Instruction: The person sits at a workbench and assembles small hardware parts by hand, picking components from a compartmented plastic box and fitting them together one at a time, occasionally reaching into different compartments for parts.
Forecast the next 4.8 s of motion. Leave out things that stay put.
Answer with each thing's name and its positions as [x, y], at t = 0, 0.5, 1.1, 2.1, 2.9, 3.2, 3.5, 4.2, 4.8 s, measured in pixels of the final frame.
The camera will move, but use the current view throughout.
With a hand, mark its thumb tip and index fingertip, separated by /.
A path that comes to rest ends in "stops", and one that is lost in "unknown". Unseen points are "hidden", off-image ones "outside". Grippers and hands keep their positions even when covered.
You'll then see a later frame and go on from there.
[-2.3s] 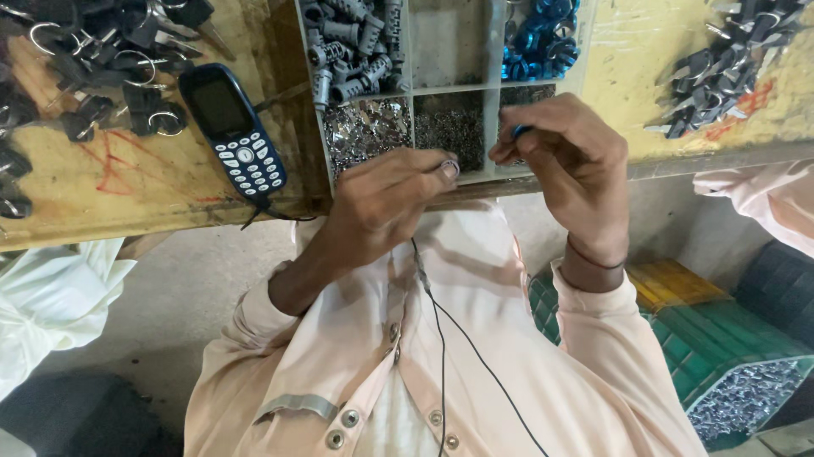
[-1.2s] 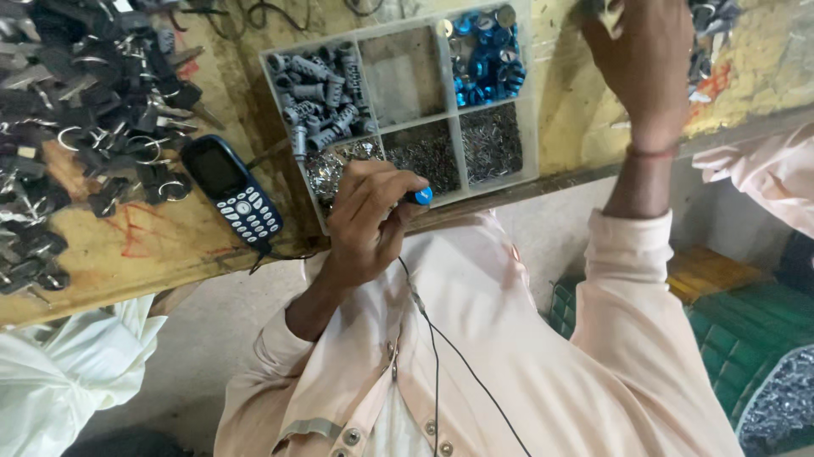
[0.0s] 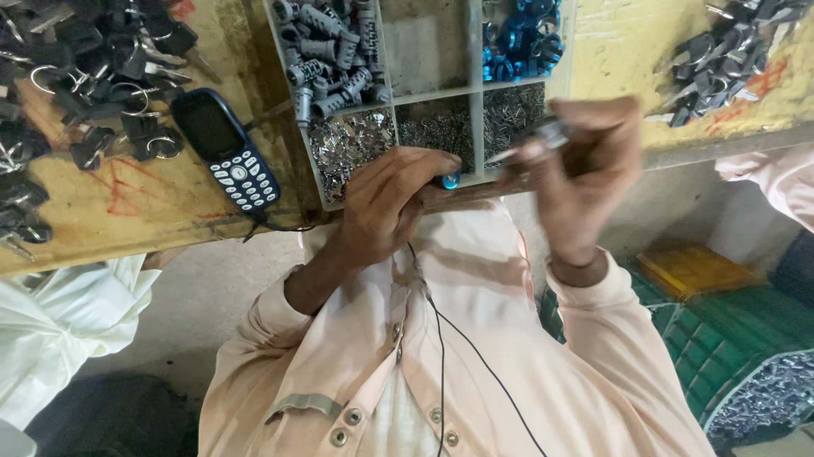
black-headed keys on a ring: [542, 137] [489, 174] [458, 182] hidden hidden hidden hidden hidden hidden
tiny silver metal plate: hidden hidden hidden hidden [438, 193] [450, 186] [450, 182] [452, 200] [458, 189]
left hand: [439, 185]/[446, 161] [429, 190]/[436, 163] [438, 193]/[435, 169] [381, 194]/[368, 196] [428, 195]/[431, 181] [445, 194]/[445, 180] [439, 191]/[438, 163] [451, 205]/[448, 202] [448, 189]/[452, 185]
right hand: [529, 128]/[559, 103] [474, 173]/[505, 156] [454, 214]/[478, 169] [444, 179]/[458, 167] [473, 167]/[472, 171] [466, 178]/[468, 173] [463, 174]/[472, 171] [511, 173]/[521, 165] [468, 194]/[475, 188]

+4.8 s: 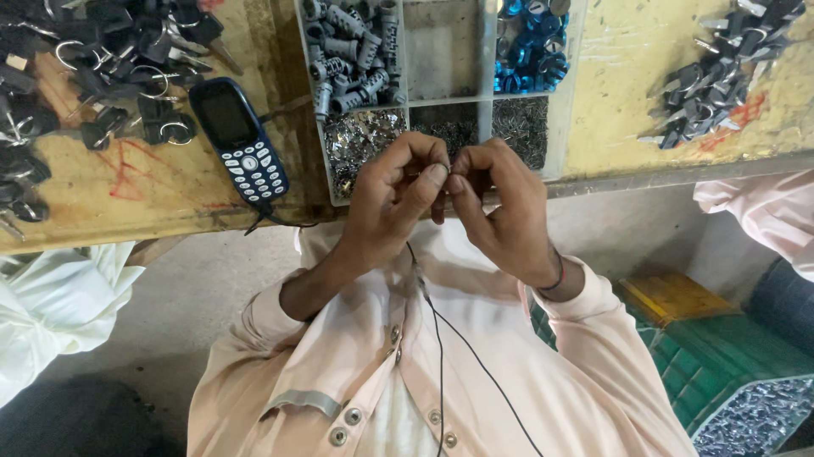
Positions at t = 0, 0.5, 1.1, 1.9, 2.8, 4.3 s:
grey lock cylinder: hidden hidden hidden hidden [428, 188] [436, 204]
tiny silver metal plate: [448, 173] [443, 175] [438, 173] [423, 193] [417, 187] hidden
left hand: [437, 171]/[442, 168] [431, 172]/[440, 167] [425, 172]/[431, 165] [416, 198]/[420, 195] [416, 193]/[405, 197] [429, 211]/[428, 191]
right hand: [458, 179]/[465, 173] [453, 179]/[461, 174] [450, 173]/[455, 168] [439, 184]/[442, 157] [443, 177]/[425, 164] [533, 40]/[540, 42]

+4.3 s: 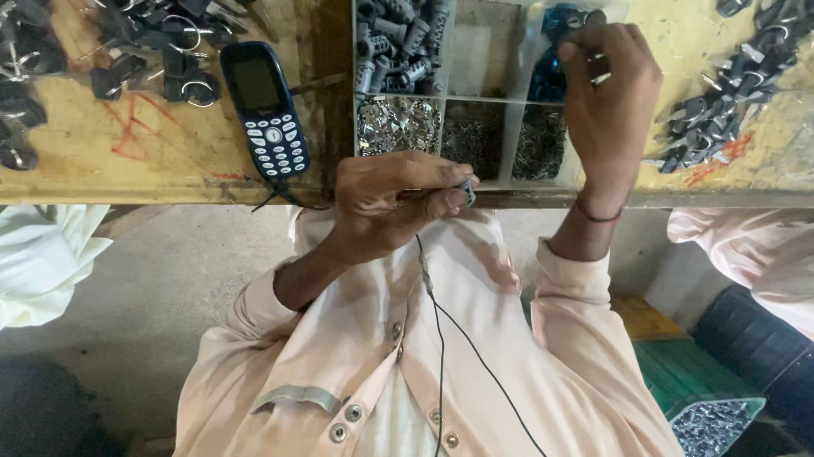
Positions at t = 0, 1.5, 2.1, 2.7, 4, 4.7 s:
grey lock cylinder: [466, 192] [477, 238] [484, 234] [483, 233] [472, 252] [477, 200]
blue metal lock cap: hidden [489, 237] [515, 218] [490, 236] [479, 211] [493, 199]
left hand: [457, 199]/[461, 177] [471, 236]/[468, 223] [480, 241]/[480, 224] [479, 241]/[474, 227] [467, 253]/[471, 243] [464, 216]/[468, 208]
right hand: [570, 43]/[576, 46] [499, 234]/[514, 222] [519, 202]/[529, 193] [491, 239]/[512, 227] [478, 205]/[495, 193] [502, 210]/[501, 193]

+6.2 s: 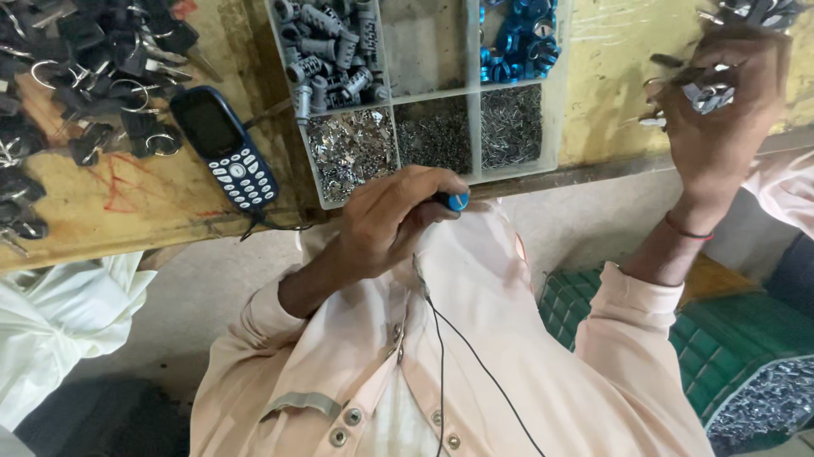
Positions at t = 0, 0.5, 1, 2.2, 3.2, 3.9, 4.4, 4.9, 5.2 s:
grey lock cylinder: [443, 199] [437, 189] hidden hidden hidden outside stops
blue metal lock cap: [458, 201] [452, 190] [451, 197] hidden hidden [628, 11] stops
black-headed keys on a ring: [707, 91] [688, 138] [522, 189] [456, 203] [631, 40] [639, 34] stops
left hand: [457, 207]/[453, 183] [442, 196]/[447, 174] [449, 208]/[442, 190] [458, 224]/[461, 204] [397, 238]/[431, 223] [471, 329]/[480, 314] [492, 348]/[494, 286] [430, 296]/[416, 260] [123, 195]/[83, 135]
right hand: [661, 92]/[703, 70] [705, 106]/[688, 100] [502, 180]/[514, 154] [475, 227]/[458, 196] [635, 102]/[673, 52] [468, 323]/[411, 331] [518, 275]/[438, 279] [539, 245]/[475, 175] [618, 85]/[603, 85]

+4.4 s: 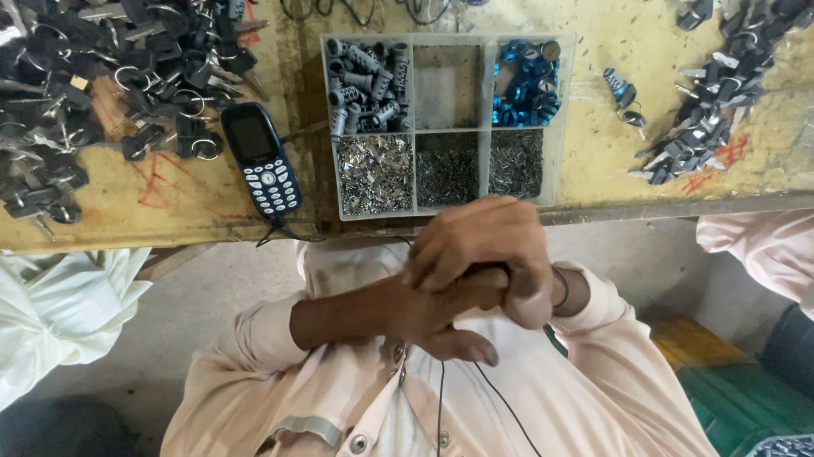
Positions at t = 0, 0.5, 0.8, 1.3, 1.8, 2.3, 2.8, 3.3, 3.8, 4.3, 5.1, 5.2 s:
left hand: [488, 363]/[493, 304] [433, 306]/[423, 269] [159, 189]/[140, 131] [180, 126]/[123, 77] [153, 140]/[89, 93] [429, 321]/[433, 346] [495, 293]/[486, 275] [443, 291]/[460, 268] [368, 185]/[376, 177] [372, 191]/[363, 188] [399, 184]/[403, 171] [414, 189]/[418, 173]
right hand: [521, 262]/[445, 281] [539, 245]/[484, 193] [608, 138]/[596, 137] [578, 144]/[580, 126] [566, 153]/[572, 142] [437, 285]/[369, 315] [543, 306]/[449, 267] [490, 227]/[445, 220] [436, 177]/[442, 163] [431, 180]/[439, 172] [446, 173]/[450, 158] [448, 173]/[448, 162]

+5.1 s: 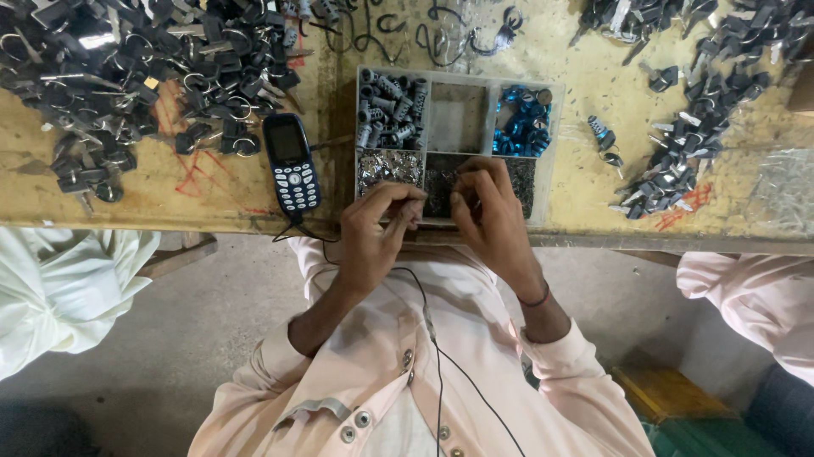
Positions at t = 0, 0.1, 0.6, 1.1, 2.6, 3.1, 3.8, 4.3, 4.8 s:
grey lock cylinder: hidden hidden hidden hidden hidden hidden hidden [422, 96] [455, 214]
tiny silver metal plate: [424, 199] [437, 201] [455, 212] [450, 222] [456, 211] [458, 209] [446, 240] [445, 224] [446, 216]
left hand: [418, 201]/[422, 190] [429, 206]/[434, 193] [442, 218]/[450, 207] [440, 230]/[446, 220] [451, 214]/[453, 210] [450, 208]/[458, 206] [440, 246]/[445, 239] [435, 225]/[444, 224] [443, 221]/[442, 221]
right hand: [458, 195]/[462, 184] [460, 196]/[461, 187] [458, 213]/[445, 213] [453, 222]/[444, 224] [518, 196]/[522, 187] [464, 220]/[471, 212] [454, 247]/[460, 237] [428, 108]/[434, 88] [466, 222]/[461, 196]

